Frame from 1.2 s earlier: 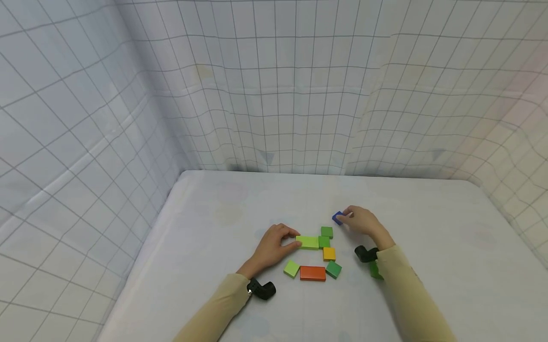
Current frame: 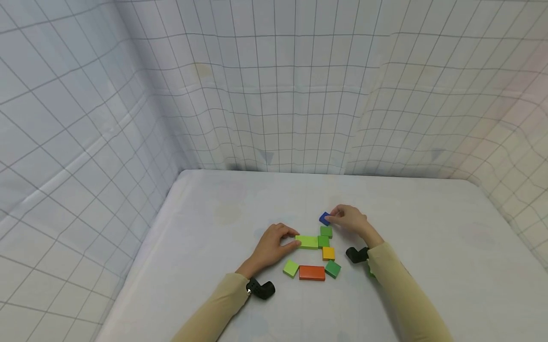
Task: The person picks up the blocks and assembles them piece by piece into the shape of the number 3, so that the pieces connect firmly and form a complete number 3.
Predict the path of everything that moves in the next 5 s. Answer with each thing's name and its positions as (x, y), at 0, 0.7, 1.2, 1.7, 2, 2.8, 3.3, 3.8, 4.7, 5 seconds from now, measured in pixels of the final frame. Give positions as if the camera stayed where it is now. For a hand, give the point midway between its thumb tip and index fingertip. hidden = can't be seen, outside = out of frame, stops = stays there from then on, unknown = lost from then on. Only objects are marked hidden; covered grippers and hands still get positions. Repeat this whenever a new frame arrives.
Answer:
green rectangular block: (372, 276) (372, 276) (372, 276) (372, 276) (372, 276) (376, 262) (363, 245) (361, 250) (344, 213) (338, 211)
right hand: (321, 218) (320, 220) (320, 220) (328, 220) (351, 231) (368, 262) (352, 246) (356, 247) (341, 215) (335, 211)

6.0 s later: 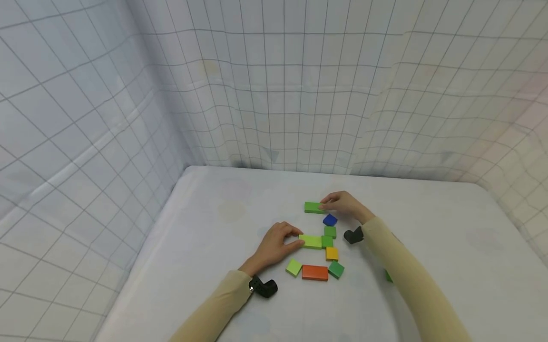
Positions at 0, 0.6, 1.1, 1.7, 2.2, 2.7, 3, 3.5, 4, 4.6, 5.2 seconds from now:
green square block: (389, 276) (389, 276) (389, 276) (389, 276) (389, 276) (389, 276) (400, 283) (376, 253) (354, 221) (344, 203) (310, 196)
right hand: (311, 206) (312, 210) (312, 210) (325, 216) (364, 243) (386, 279) (386, 284) (363, 255) (343, 222) (336, 204) (305, 194)

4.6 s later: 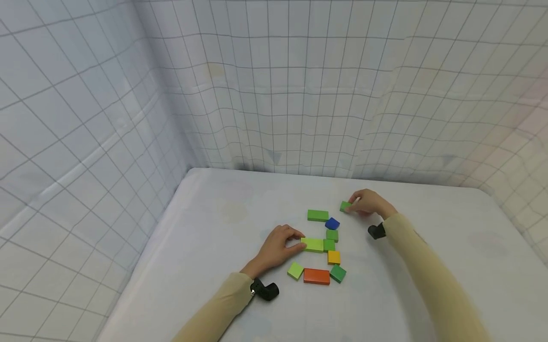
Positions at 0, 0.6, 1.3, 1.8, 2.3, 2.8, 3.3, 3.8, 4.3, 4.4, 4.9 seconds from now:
green square block: (346, 206) (312, 198) (299, 196) (299, 198) (298, 202) (297, 206) (298, 207) (298, 207) (298, 207) (298, 207) hidden
right hand: (338, 207) (307, 197) (296, 196) (294, 197) (293, 202) (292, 204) stops

